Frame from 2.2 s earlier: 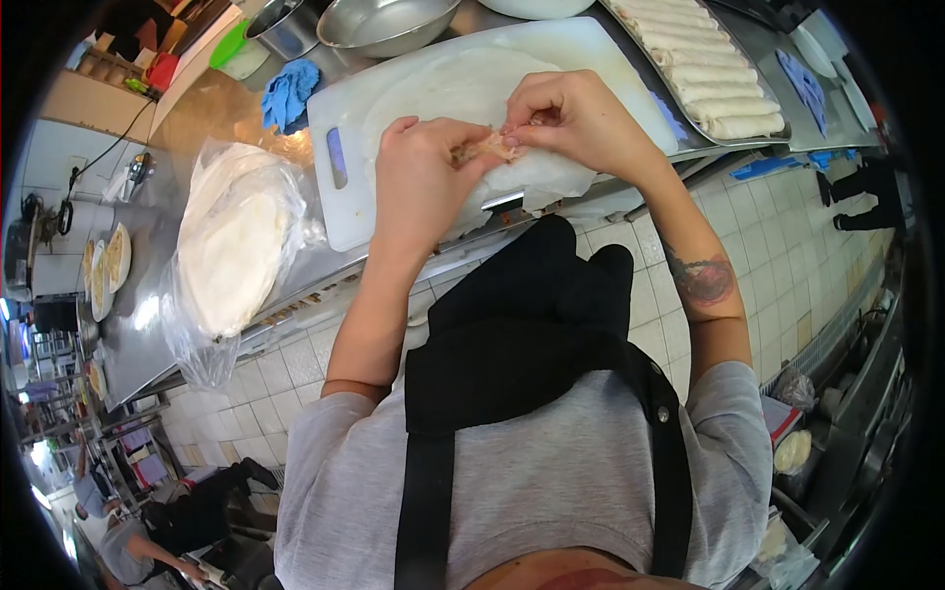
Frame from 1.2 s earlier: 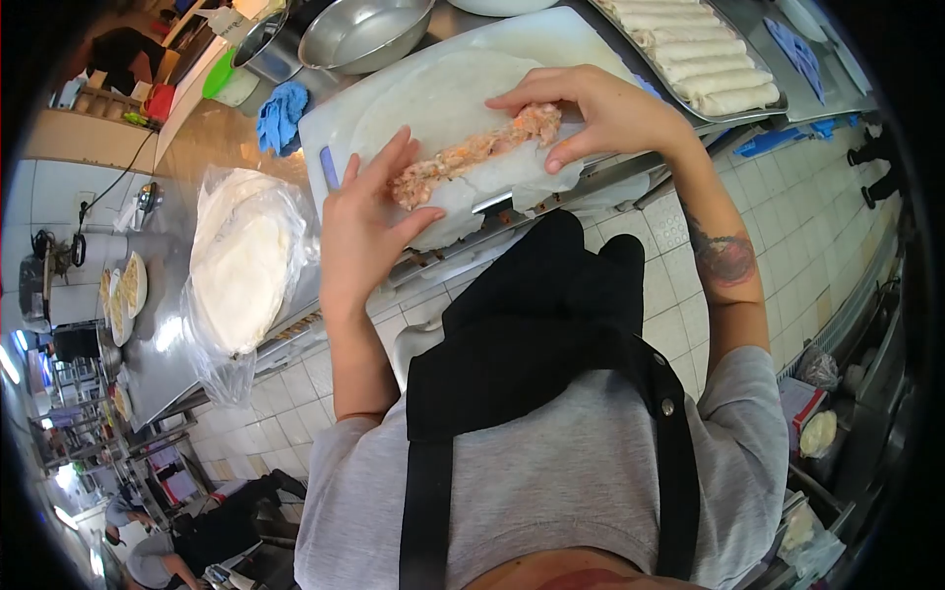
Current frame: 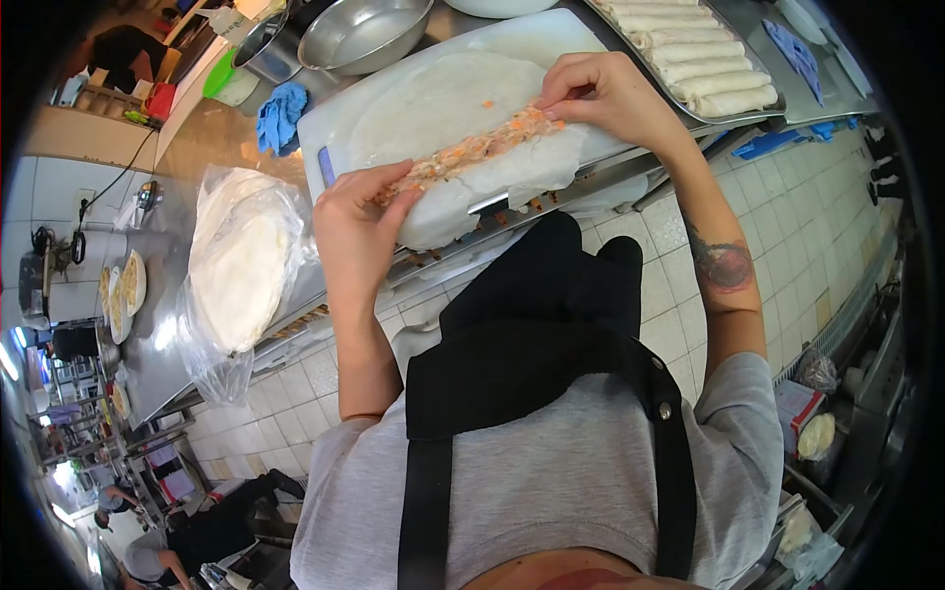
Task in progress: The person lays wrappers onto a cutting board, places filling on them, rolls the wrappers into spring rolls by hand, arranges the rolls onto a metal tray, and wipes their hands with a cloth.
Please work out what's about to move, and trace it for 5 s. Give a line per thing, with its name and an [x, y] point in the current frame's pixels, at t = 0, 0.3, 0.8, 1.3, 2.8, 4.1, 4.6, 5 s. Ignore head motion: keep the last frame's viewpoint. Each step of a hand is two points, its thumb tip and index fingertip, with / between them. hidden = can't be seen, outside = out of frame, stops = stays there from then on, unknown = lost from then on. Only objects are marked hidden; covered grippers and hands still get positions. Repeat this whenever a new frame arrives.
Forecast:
spring roll wrapper: [461, 136] [461, 136] [461, 136] [461, 136] [461, 136] [441, 138] [435, 121] [430, 137]
portion of orange filling: [472, 149] [477, 148] [516, 126] [526, 123] [454, 158] [447, 156] hidden hidden
left hand: [415, 197]/[405, 166] [439, 188]/[415, 138] [526, 141]/[515, 100] [538, 133]/[531, 91] [392, 208]/[383, 177] [404, 232]/[403, 219] [343, 126]/[336, 114] [419, 164]/[410, 137]
right hand: [554, 112]/[546, 107] [563, 127]/[533, 92] [540, 144]/[524, 106] [538, 140]/[522, 93] [514, 139]/[508, 124] [546, 143]/[538, 127] [479, 46]/[477, 36] [457, 136]/[442, 118]

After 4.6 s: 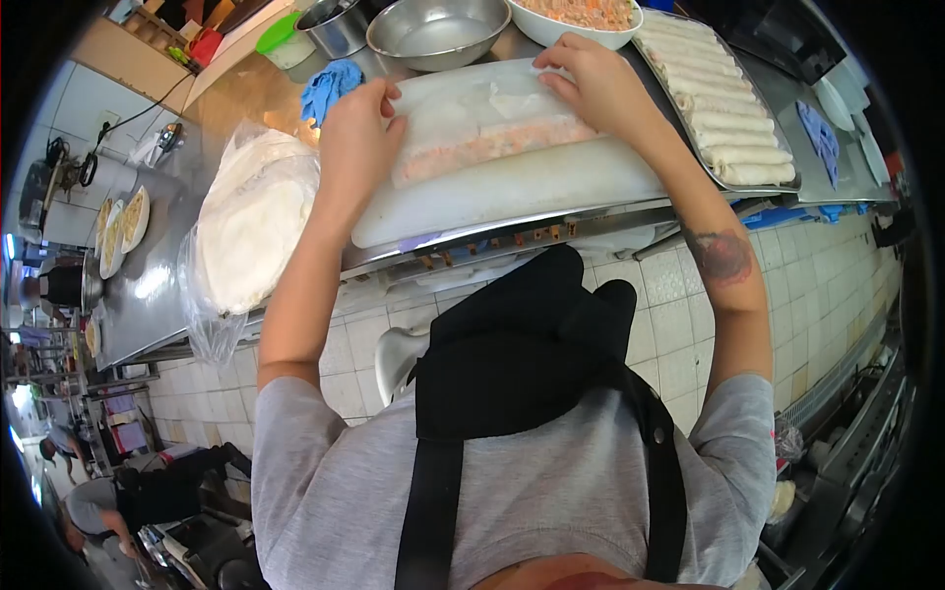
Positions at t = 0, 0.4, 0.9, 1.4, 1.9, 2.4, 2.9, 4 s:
spring roll wrapper: [487, 133] [482, 146] [472, 155] [461, 160] [559, 136] [563, 138] [507, 154] [510, 153]
left hand: [399, 114]/[394, 101] [466, 169]/[463, 142] [459, 174]/[457, 143] [441, 182]/[438, 159] [547, 159]/[544, 131] [554, 155]/[549, 128] [471, 176]/[466, 148] [440, 187]/[442, 153]
right hand: [544, 74]/[544, 64] [507, 152]/[497, 132] [495, 168]/[483, 145] [473, 178]/[457, 151] [582, 148]/[568, 124] [577, 148]/[565, 122] [538, 167]/[530, 142] [577, 152]/[565, 126]

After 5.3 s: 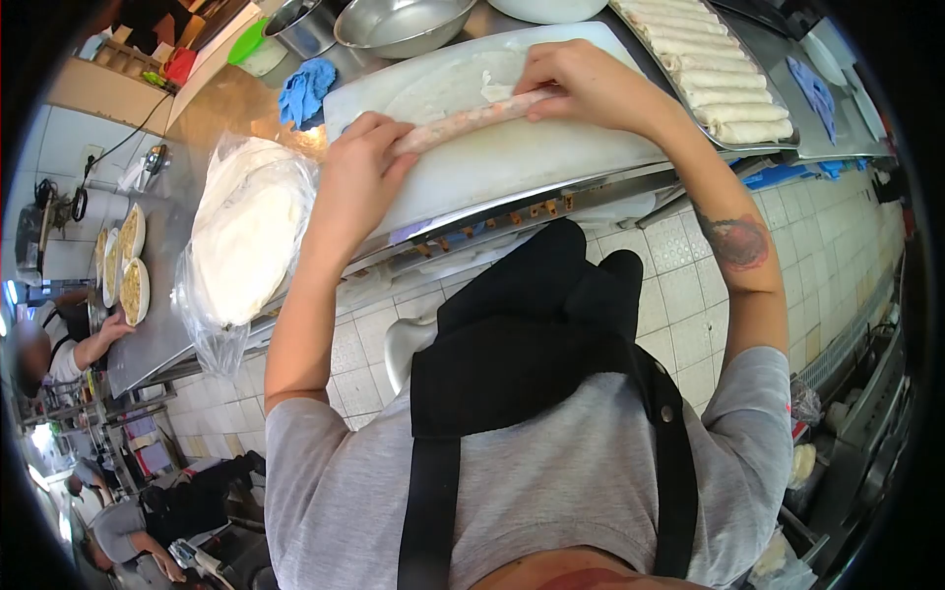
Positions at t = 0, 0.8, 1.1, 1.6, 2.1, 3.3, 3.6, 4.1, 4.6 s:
spring roll wrapper: [472, 119] [468, 118] [462, 122] [470, 118] [471, 109] [473, 102] [467, 99] [453, 94] [469, 86]
left hand: [406, 156]/[408, 128] [406, 154]/[403, 127] [432, 149]/[420, 122] [408, 157]/[401, 136] [400, 135]/[397, 124] [395, 144]/[404, 111] [392, 130]/[397, 109] [393, 119]/[398, 101] [394, 125]/[399, 99]
right hand: [536, 114]/[523, 91] [573, 107]/[547, 79] [532, 119]/[509, 91] [570, 105]/[556, 78] [557, 83]/[558, 78] [564, 92]/[534, 64] [552, 79]/[549, 70] [492, 84]/[467, 66] [555, 78]/[539, 61]

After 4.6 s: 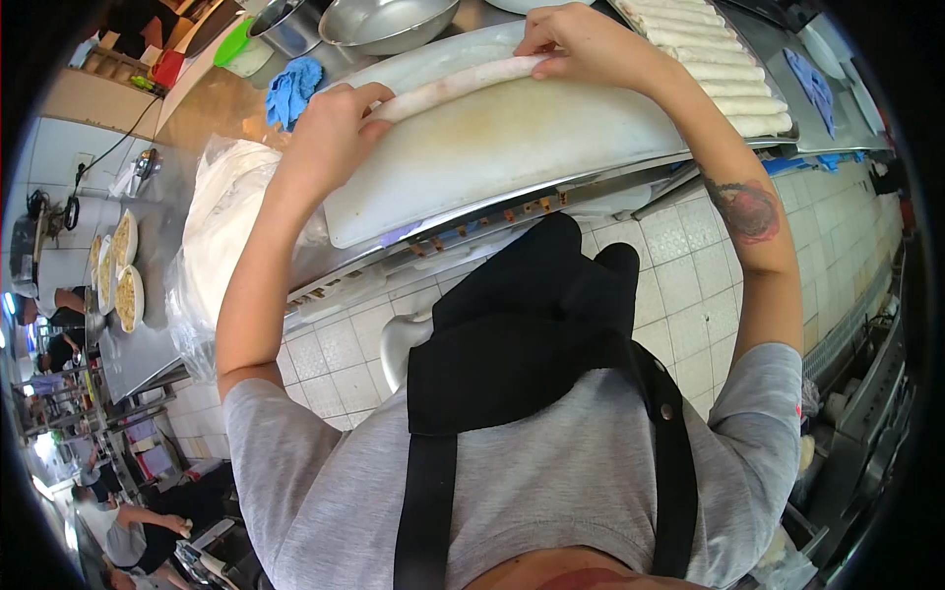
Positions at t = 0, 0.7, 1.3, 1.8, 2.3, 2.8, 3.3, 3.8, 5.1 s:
spring roll wrapper: [458, 83] [446, 71] [438, 65] [444, 57] [440, 62] [486, 103] [494, 108] outside hidden
left hand: [381, 124]/[386, 97] [368, 101]/[370, 89] [363, 93]/[368, 80] [395, 93]/[404, 60] [390, 91]/[398, 65] [442, 121]/[438, 93] [428, 83]/[451, 95] outside outside
right hand: [547, 72]/[530, 55] [541, 40]/[530, 40] [513, 38]/[501, 34] [507, 58]/[476, 44] [486, 45]/[484, 49] [541, 113]/[519, 94] [569, 112]/[529, 98] unknown

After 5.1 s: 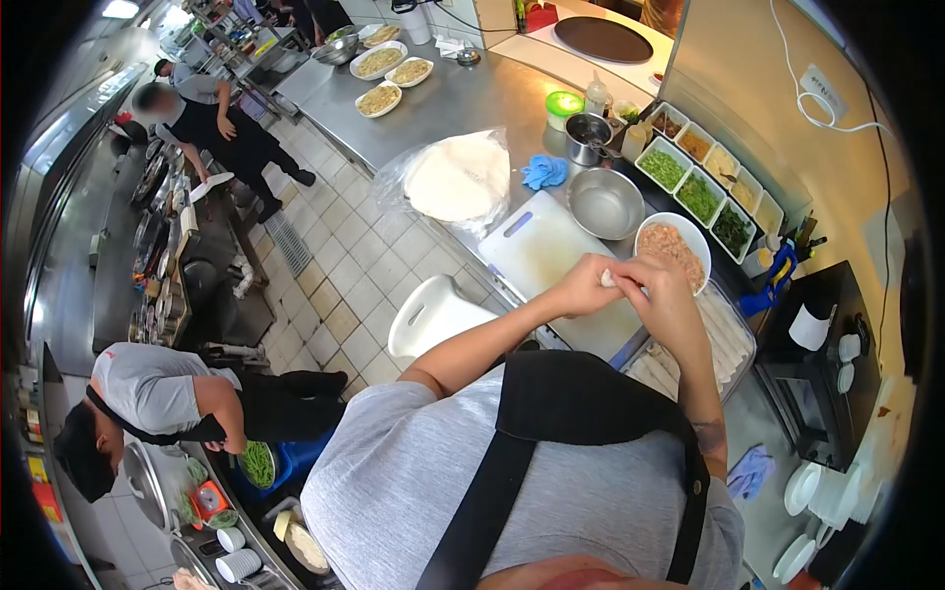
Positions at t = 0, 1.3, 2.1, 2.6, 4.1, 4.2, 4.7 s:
spring roll wrapper: [608, 279] [615, 268] [643, 265] [616, 277] [612, 278] [613, 279] [616, 291]
left hand: [625, 293]/[631, 284] [633, 281]/[637, 273] [580, 259]/[605, 252] [631, 289]/[628, 292] [631, 295]/[622, 294] [628, 298]/[622, 298] [635, 308]/[632, 306]
right hand: [622, 283]/[617, 271] [620, 265]/[632, 271] [687, 275]/[690, 255] [634, 279]/[636, 270] [629, 278]/[634, 269] [639, 272]/[641, 266] [626, 286]/[634, 285]

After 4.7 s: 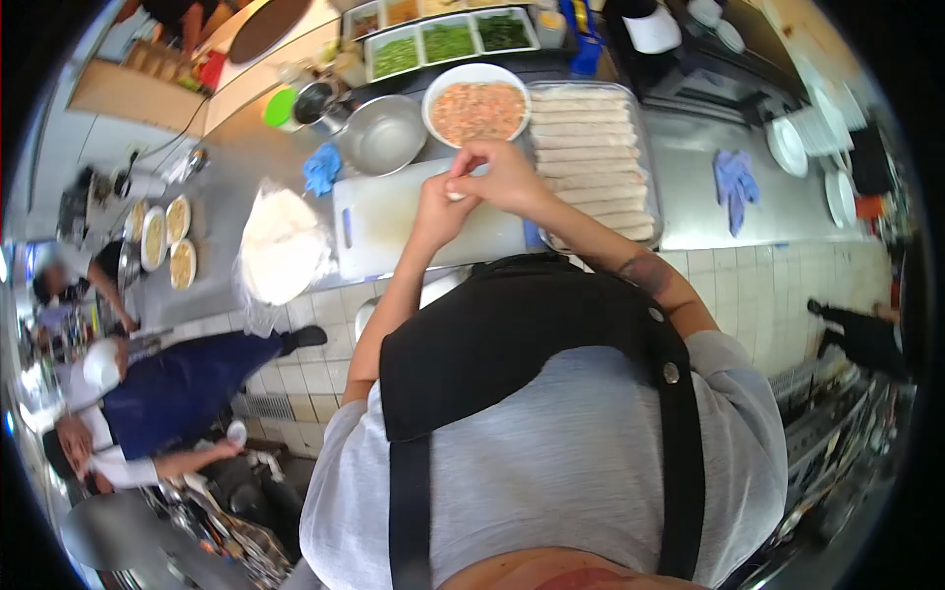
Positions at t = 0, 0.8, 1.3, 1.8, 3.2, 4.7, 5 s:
spring roll wrapper: [456, 192] [588, 200] [596, 199] [592, 196] [592, 196] hidden hidden
purple cloth: [735, 186] [735, 186] [735, 186] [735, 186] [710, 191] [400, 444] [321, 377]
left hand: [482, 189]/[478, 190] [565, 212]/[560, 196] [554, 216]/[554, 190] [554, 216]/[537, 196] [481, 347]/[470, 343] [377, 443]/[369, 445] [292, 362]/[291, 359]
right hand: [449, 188]/[455, 178] [632, 210]/[622, 193] [652, 210]/[648, 186] [657, 205]/[656, 188] [738, 185]/[740, 184] [310, 247]/[308, 237] [300, 287]/[299, 285]

